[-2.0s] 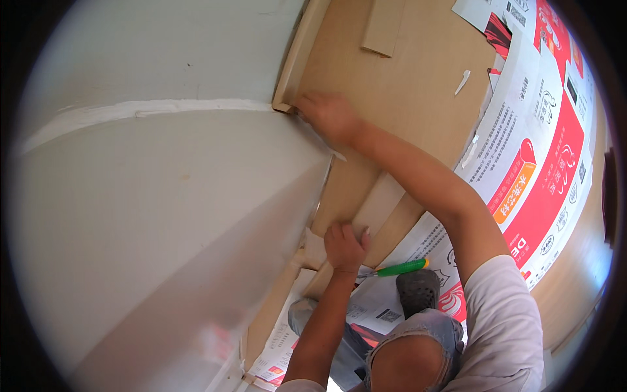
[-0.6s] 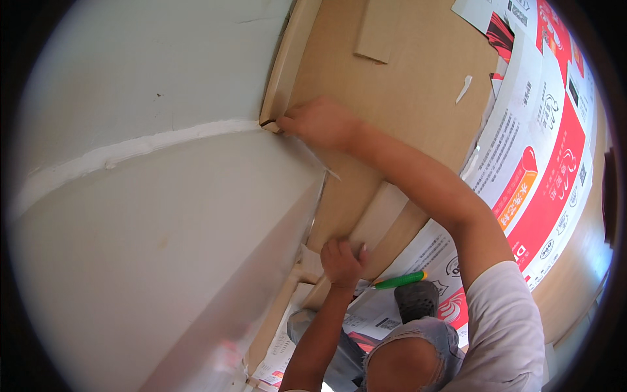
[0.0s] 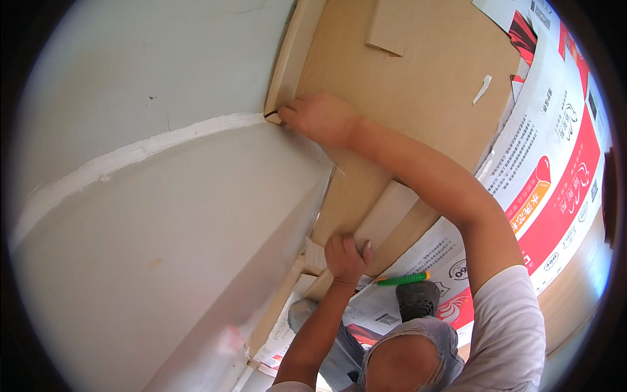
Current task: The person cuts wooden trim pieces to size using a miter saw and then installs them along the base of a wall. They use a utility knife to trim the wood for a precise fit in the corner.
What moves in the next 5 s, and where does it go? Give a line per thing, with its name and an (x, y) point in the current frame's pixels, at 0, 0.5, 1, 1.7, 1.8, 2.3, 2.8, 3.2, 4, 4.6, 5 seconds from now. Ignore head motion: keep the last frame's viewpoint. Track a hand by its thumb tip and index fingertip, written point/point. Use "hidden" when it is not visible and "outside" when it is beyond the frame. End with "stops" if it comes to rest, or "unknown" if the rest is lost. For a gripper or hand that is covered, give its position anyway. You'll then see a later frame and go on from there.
green and yellow utility knife: (400, 280) (400, 280) (400, 280) (400, 280) (400, 280) (416, 264) (347, 138) (321, 127) (314, 128) (312, 132) (329, 143)
small wooden trim piece with yellow label: (274, 118) (272, 116) (279, 114) (355, 104) stops
medium-length wooden trim board: (375, 225) (375, 225) (375, 225) (375, 225) (375, 225) (373, 235) (395, 236) stops
left hand: (369, 242)/(351, 237) (369, 240)/(350, 233) (368, 239)/(350, 233) (362, 238)/(345, 234) (362, 233)/(346, 230) (360, 237)/(348, 235) (401, 196)/(404, 182) (402, 211)/(409, 192) (402, 212)/(409, 195) (400, 210)/(407, 196) (399, 208)/(396, 206)
right hand: (297, 125)/(294, 119) (295, 120)/(296, 118) (300, 124)/(303, 115) (419, 202)/(424, 187) (408, 263)/(410, 249) (426, 268)/(426, 257) (344, 148)/(363, 147) (316, 139)/(339, 138) (319, 142)/(338, 139) (313, 148)/(332, 143) (309, 121)/(319, 154)

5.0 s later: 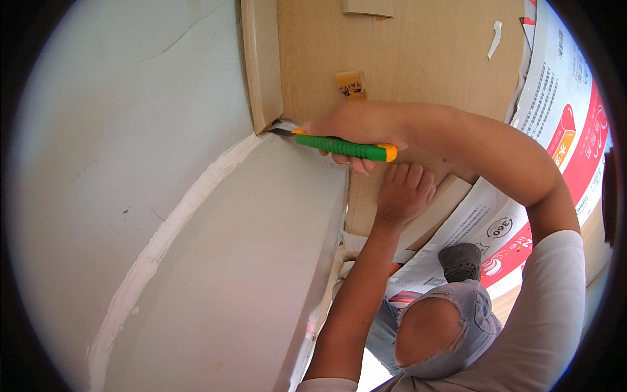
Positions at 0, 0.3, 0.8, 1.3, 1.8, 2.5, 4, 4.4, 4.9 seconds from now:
green and yellow utility knife: (338, 146) (333, 151) (346, 155) (326, 150) (286, 129) (300, 122) (351, 34) (425, 42) (425, 42)
small wooden trim piece with yellow label: (351, 86) (351, 86) (351, 86) (351, 86) (351, 86) (351, 86) (351, 86) (350, 92) (269, 131)
left hand: (427, 180)/(424, 180) (426, 179)/(424, 180) (425, 176)/(423, 172) (426, 177)/(424, 177) (425, 177)/(421, 176) (428, 177)/(426, 168) (429, 179)/(426, 179) (429, 177)/(426, 178) (434, 177)/(432, 159)
right hand: (308, 124)/(330, 156) (293, 134)/(325, 161) (323, 140)/(345, 156) (303, 146)/(340, 150) (328, 134)/(328, 127) (340, 132)/(338, 122) (372, 33)/(355, 20) (362, 100)/(354, 82) (292, 129)/(271, 119)

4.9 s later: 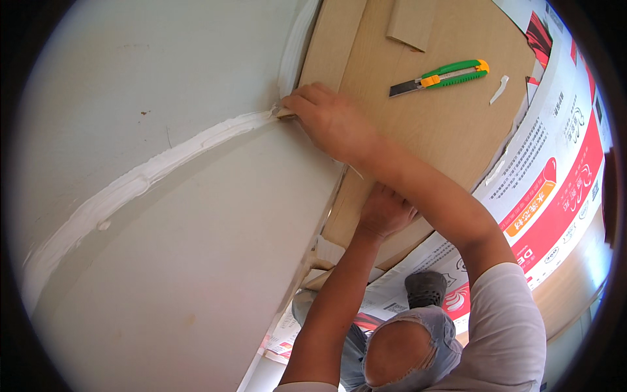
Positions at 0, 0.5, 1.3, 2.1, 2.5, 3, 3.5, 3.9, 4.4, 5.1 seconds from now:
medium-length wooden trim board: (402, 243) (402, 243) (402, 243) (402, 243) (402, 243) (385, 238) (375, 266) (376, 247) (395, 193) (383, 196)
long wooden baseboard: (334, 34) (334, 34) (334, 34) (334, 34) (334, 34) (334, 34) (334, 34) (334, 34) (334, 34) outside
red pencil: hidden hidden hidden (440, 197) (443, 191) (444, 198) (523, 303) hidden hidden hidden
left hand: (417, 200)/(420, 182) (423, 204)/(421, 180) (410, 196)/(408, 197) (407, 185)/(404, 186) (409, 190)/(405, 187) (378, 244)/(366, 228) (379, 262)/(366, 251) (381, 242)/(368, 233) (401, 185)/(386, 189) (392, 198)/(380, 204)
right hand: (306, 119)/(290, 103) (305, 132)/(298, 118) (310, 117)/(280, 110) (440, 190)/(442, 182) (441, 188)/(446, 183) (443, 173)/(451, 171) (529, 261)/(537, 245) (481, 159)/(473, 148) (445, 48)/(439, 42) (368, 25)/(331, 11)

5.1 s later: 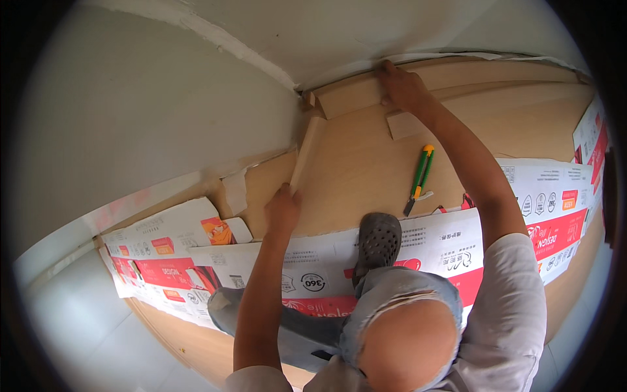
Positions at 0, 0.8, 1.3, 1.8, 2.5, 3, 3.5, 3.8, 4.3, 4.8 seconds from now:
small wooden trim piece with yellow label: (309, 99) (304, 95) (296, 90) (297, 89) (299, 94) (299, 93) (299, 93) stops
medium-length wooden trim board: (296, 184) (288, 186) (290, 181) (291, 179) (288, 170) (291, 167) stops
long wooden baseboard: (416, 78) (435, 85) stops
left hand: (299, 192)/(288, 189) (292, 194)/(283, 193) (294, 191)/(285, 190) (295, 188)/(284, 186) (292, 178)/(283, 178) (295, 176)/(285, 177) (298, 178)/(287, 178) (298, 175)/(287, 174) (299, 177)/(287, 176) (299, 171)/(288, 172)
right hand: (389, 100)/(383, 74) (310, 105)/(310, 94) (305, 104)/(304, 101) (306, 103)/(305, 101) (315, 103)/(311, 100) (310, 104)/(310, 96) (308, 102)/(309, 92) (310, 103)/(311, 94) (311, 99)/(312, 93) (314, 96)/(312, 91)

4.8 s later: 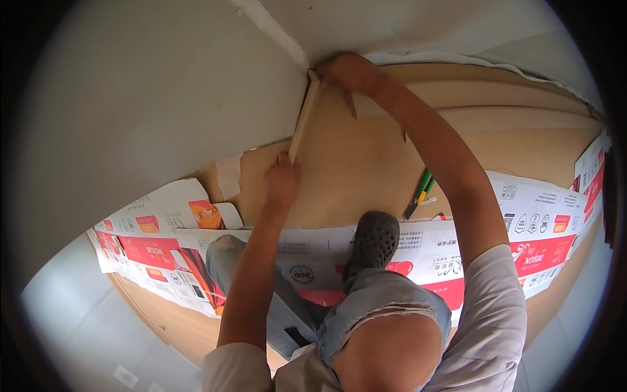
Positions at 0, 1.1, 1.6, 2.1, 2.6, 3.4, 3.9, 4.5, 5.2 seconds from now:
medium-length wooden trim board: (294, 155) (294, 151) (293, 152) (298, 146) (311, 135) (296, 153) stops
left hand: (299, 161)/(287, 160) (299, 159)/(288, 158) (299, 159)/(287, 157) (302, 164)/(297, 165) (306, 151)/(303, 146) (300, 159)/(288, 158) stops
right hand: (325, 83)/(323, 77) (322, 90)/(327, 85) (311, 100)/(321, 80) (321, 91)/(326, 82) (332, 85)/(333, 74) (309, 105)/(322, 69) stops

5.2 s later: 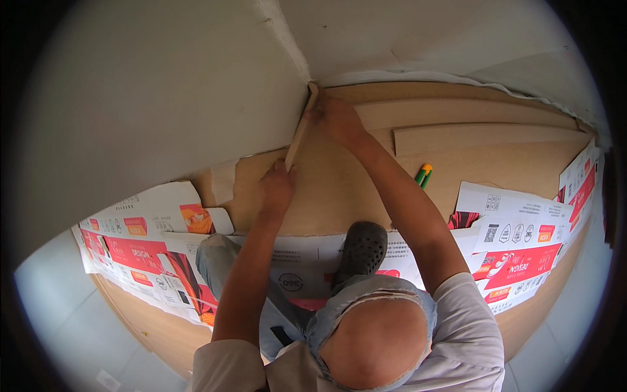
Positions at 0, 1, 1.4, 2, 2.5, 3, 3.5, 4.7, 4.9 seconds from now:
right hand: (308, 114)/(320, 84) (308, 111)/(319, 87) (306, 115)/(316, 95) (305, 117)/(315, 102) (308, 113)/(319, 87) (307, 114)/(319, 88) (308, 112)/(320, 86) (316, 81)/(323, 84) (323, 84)/(329, 81)

